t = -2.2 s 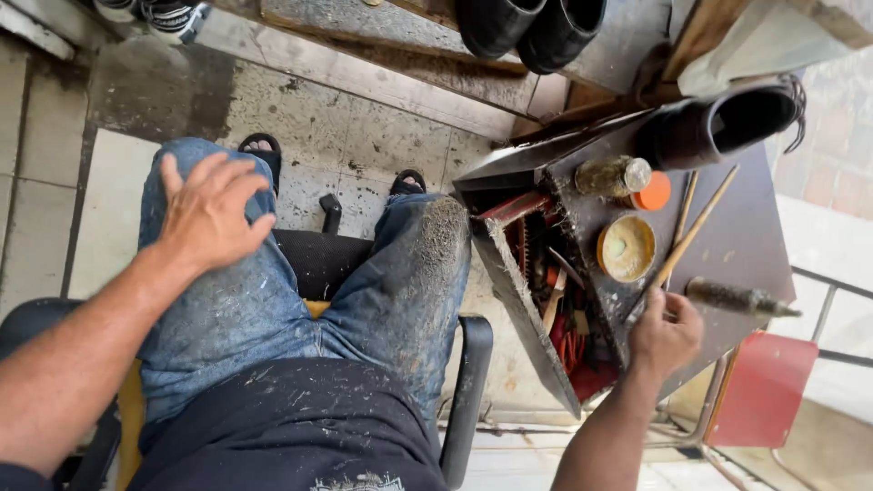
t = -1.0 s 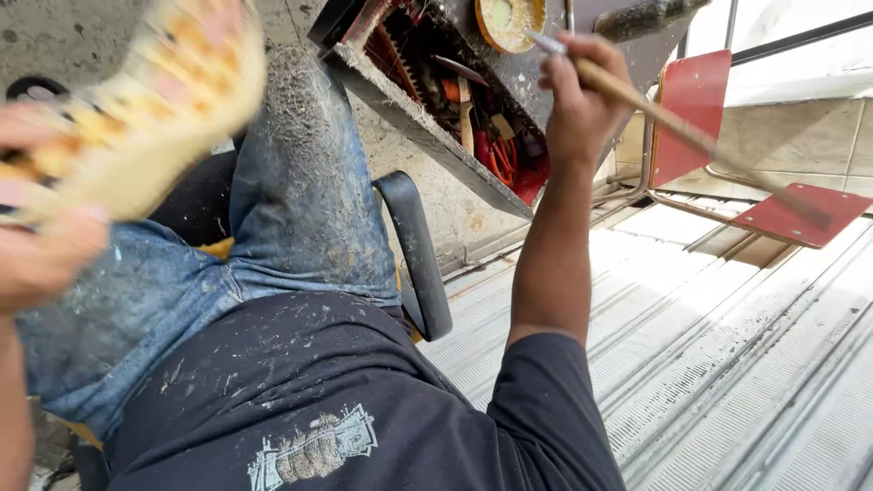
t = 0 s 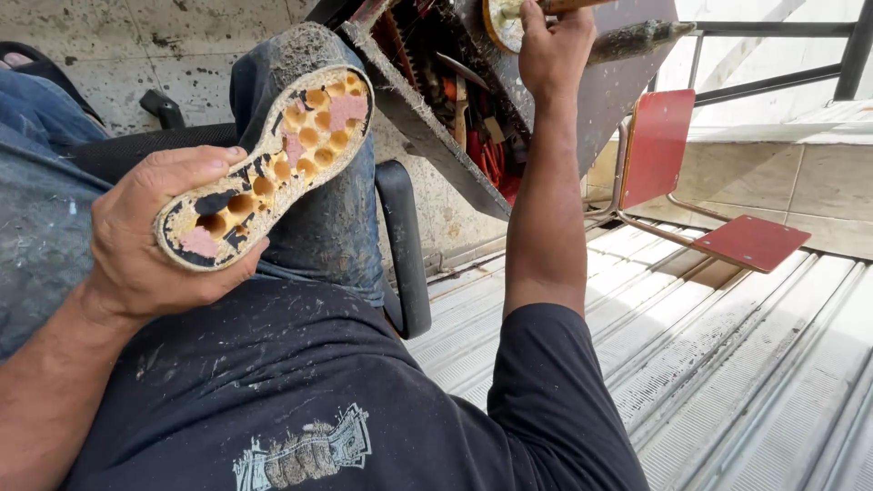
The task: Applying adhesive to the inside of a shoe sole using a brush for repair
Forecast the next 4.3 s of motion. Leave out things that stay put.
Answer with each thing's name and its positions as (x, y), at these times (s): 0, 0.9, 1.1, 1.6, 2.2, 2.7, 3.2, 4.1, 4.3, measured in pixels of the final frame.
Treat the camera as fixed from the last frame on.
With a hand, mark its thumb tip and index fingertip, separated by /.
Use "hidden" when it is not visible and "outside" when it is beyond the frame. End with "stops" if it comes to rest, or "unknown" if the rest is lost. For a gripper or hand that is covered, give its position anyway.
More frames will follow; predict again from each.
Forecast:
beige honeycomb shoe sole: (273, 169) (292, 167) (291, 164) stops
long wooden-handled brush: (580, 3) (561, 20) (557, 24) (665, 90) (481, 172) (468, 179) (446, 200) (463, 193) (475, 185)
left hand: (265, 242)/(219, 163) (277, 240)/(234, 157) (275, 229)/(234, 152) (267, 241)/(233, 162) (271, 229)/(238, 161) (268, 224)/(238, 158) (268, 224)/(238, 156) (280, 219)/(242, 160) (283, 217)/(245, 160)
right hand: outside/(533, 9) (548, 24)/(566, 42) (526, 5)/(529, 20) (574, 23)/(580, 25) (350, 115)/(366, 112) (348, 115)/(357, 117) (328, 141)/(334, 153) (351, 95)/(363, 100) (355, 91)/(360, 100)

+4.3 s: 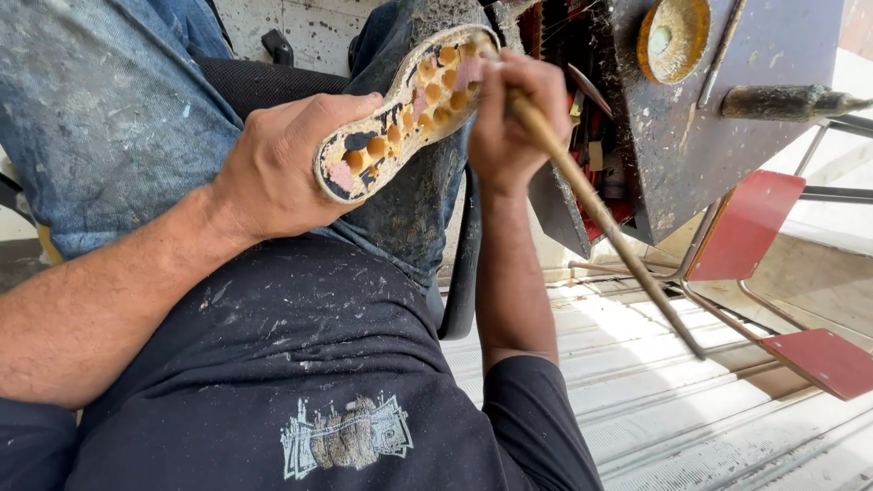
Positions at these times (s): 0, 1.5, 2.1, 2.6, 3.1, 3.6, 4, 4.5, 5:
beige honeycomb shoe sole: (405, 119) (411, 119) (422, 111) (420, 112) (419, 116) (423, 114) (422, 110) stops
long wooden-handled brush: (587, 196) (594, 170) (865, 92) (871, 93) outside outside (719, 209) (602, 203) (605, 201)
right hand: (495, 64)/(497, 75) (492, 81)/(499, 89) (697, 39)/(715, 40) (699, 26)/(708, 63) unknown

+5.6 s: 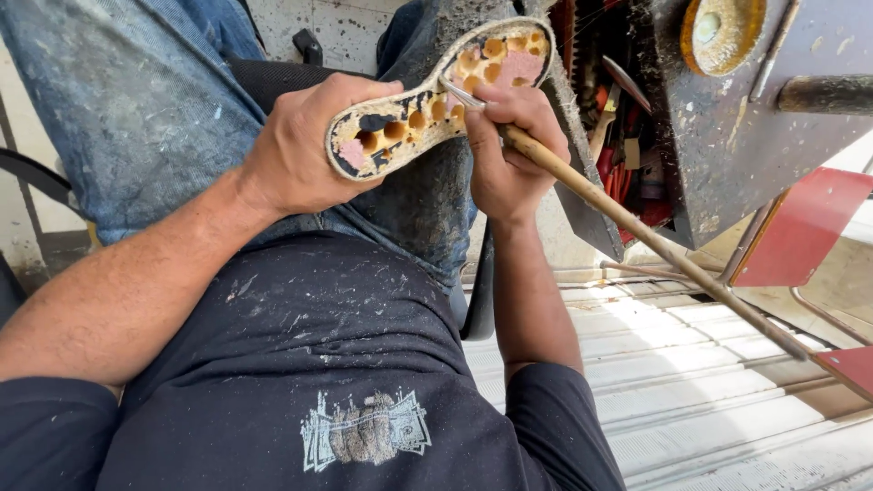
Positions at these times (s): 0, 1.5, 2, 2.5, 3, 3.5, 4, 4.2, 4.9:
beige honeycomb shoe sole: (436, 108) (442, 109) (441, 109) (447, 106) (451, 111) (451, 106) (452, 109) (448, 106) (454, 101)
long wooden-handled brush: (617, 214) (638, 201) (631, 201) (593, 251) (691, 211) outside outside outside (588, 257)
left hand: (395, 165)/(392, 85) (411, 161)/(397, 87) (409, 162)/(396, 88) (418, 153)/(403, 88) (415, 161)/(404, 88) (412, 171)/(411, 69) (407, 167)/(409, 74) (403, 166)/(405, 77) (427, 148)/(413, 85)
right hand: (471, 112)/(483, 118) (545, 65)/(554, 74) (492, 88)/(498, 102) (457, 139)/(463, 151) (527, 81)/(530, 98) (769, 41)/(784, 57) (752, 22)/(769, 56) (765, 9)/(767, 24) (428, 150)/(448, 157)

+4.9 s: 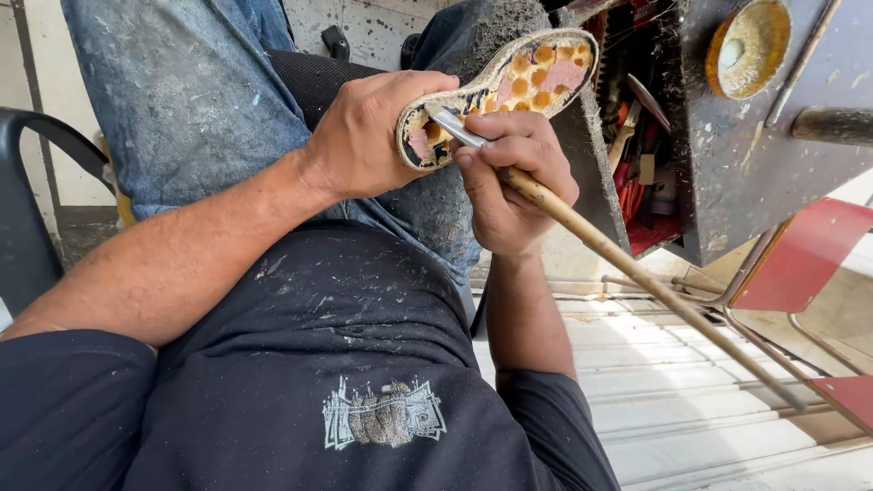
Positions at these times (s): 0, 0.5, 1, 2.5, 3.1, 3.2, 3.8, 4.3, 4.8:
beige honeycomb shoe sole: (491, 101) (491, 104) (490, 103) (485, 94) (482, 98) (481, 98) (483, 78) (484, 91) (491, 87)
long wooden-handled brush: (614, 255) (659, 244) (605, 297) outside outside outside (647, 218) (664, 213) (668, 247)
left hand: (461, 145)/(454, 83) (459, 146)/(452, 84) (458, 138)/(449, 90) (447, 133)/(425, 38) (434, 142)/(435, 59) (432, 133)/(433, 61) (452, 112)/(437, 67) (452, 113)/(438, 79) (456, 117)/(436, 74)
right hand: (467, 146)/(487, 153) (499, 131)/(508, 145) (454, 156)/(465, 166) (784, 78)/(803, 78) (776, 38)/(778, 49) (792, 41)/(800, 50) (474, 105)/(495, 115) (487, 105)/(503, 116) (501, 103)/(519, 116)

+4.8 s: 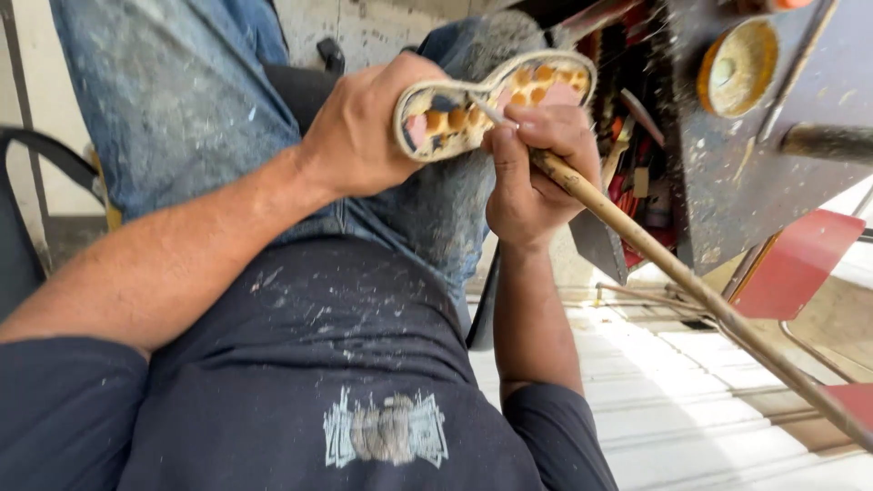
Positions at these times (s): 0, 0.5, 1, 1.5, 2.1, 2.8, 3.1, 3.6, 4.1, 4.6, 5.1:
beige honeycomb shoe sole: (491, 105) (486, 104) (485, 114) (492, 103) (398, 133) (444, 196) (441, 190) (446, 190) stops
long wooden-handled brush: (668, 267) (669, 229) (712, 224) (655, 248) outside outside (762, 277) (722, 282) (726, 289) (735, 277) (720, 258)
left hand: (456, 133)/(436, 92) (458, 137)/(437, 95) (448, 140)/(431, 93) (458, 133)/(439, 94) (335, 120)/(387, 10) (448, 156)/(472, 128) (457, 131)/(480, 118) stops
right hand: (502, 123)/(519, 136) (499, 122)/(517, 133) (602, 93)/(610, 105) (499, 130)/(513, 141) (782, 99)/(801, 98) (783, 89)/(803, 87) (635, 173)/(660, 182) (558, 142)/(570, 154) (553, 134)/(568, 145) (564, 132)/(576, 147) (533, 157)/(542, 169)

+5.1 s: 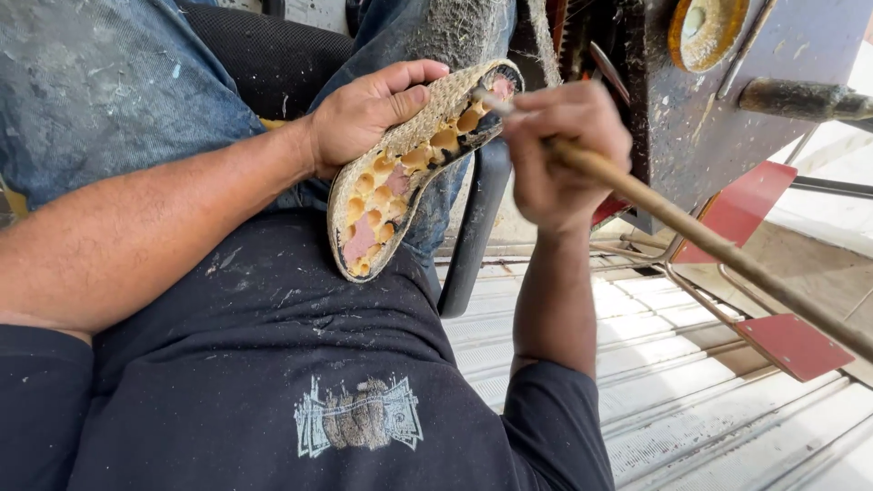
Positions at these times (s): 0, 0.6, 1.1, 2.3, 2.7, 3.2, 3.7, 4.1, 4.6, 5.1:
beige honeycomb shoe sole: (415, 157) (418, 160) (412, 152) (407, 162) (467, 87) (476, 70) (489, 61) stops
long wooden-handled brush: (689, 226) (716, 200) (570, 320) outside (871, 47) outside (671, 242) (622, 237) (726, 187) (751, 170)
left hand: (425, 96)/(447, 76) (427, 101)/(447, 77) (431, 99)/(451, 77) (387, 137)/(425, 131) (418, 61)/(476, 73) (415, 19)/(475, 49) (428, 16)/(486, 39) (430, 16)/(481, 37) (425, 20)/(472, 39) (428, 24)/(478, 50)
right hand: (505, 123)/(515, 136) (540, 122)/(556, 139) (445, 153)/(446, 169) (744, 68)/(764, 68) (737, 18)/(743, 24) (726, 24)/(741, 25) (568, 99)/(584, 117) (525, 78)/(532, 90) (605, 35)/(609, 55) (624, 23)/(625, 45)

